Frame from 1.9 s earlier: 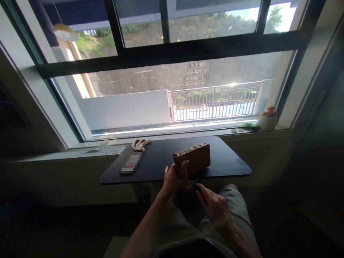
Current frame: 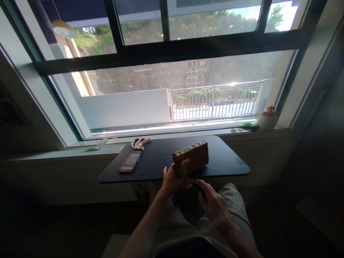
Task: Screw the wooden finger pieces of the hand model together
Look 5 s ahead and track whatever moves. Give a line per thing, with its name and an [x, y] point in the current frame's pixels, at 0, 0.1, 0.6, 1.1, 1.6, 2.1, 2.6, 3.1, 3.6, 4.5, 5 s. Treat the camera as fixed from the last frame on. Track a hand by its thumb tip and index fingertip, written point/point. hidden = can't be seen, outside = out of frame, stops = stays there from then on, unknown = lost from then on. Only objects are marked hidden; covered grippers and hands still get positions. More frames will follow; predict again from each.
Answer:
right hand: [201, 192]/[197, 181] [202, 191]/[197, 183] [201, 191]/[199, 181] [199, 190]/[197, 184] [198, 190]/[196, 184] [196, 192]/[191, 182] [196, 193]/[190, 184] [196, 190]/[191, 181] [196, 189]/[192, 181] [196, 189]/[193, 180] [197, 190]/[197, 186]

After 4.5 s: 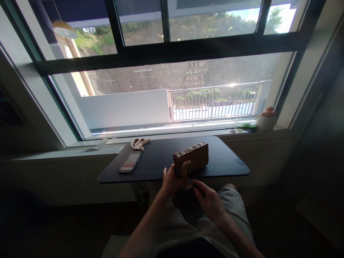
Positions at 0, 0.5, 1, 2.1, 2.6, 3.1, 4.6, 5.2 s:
right hand: [196, 189]/[193, 180] [197, 191]/[197, 186] [199, 190]/[199, 186] [197, 197]/[192, 187] [198, 196]/[193, 186] [198, 197]/[193, 186] [200, 193]/[195, 184] [197, 193]/[193, 182]

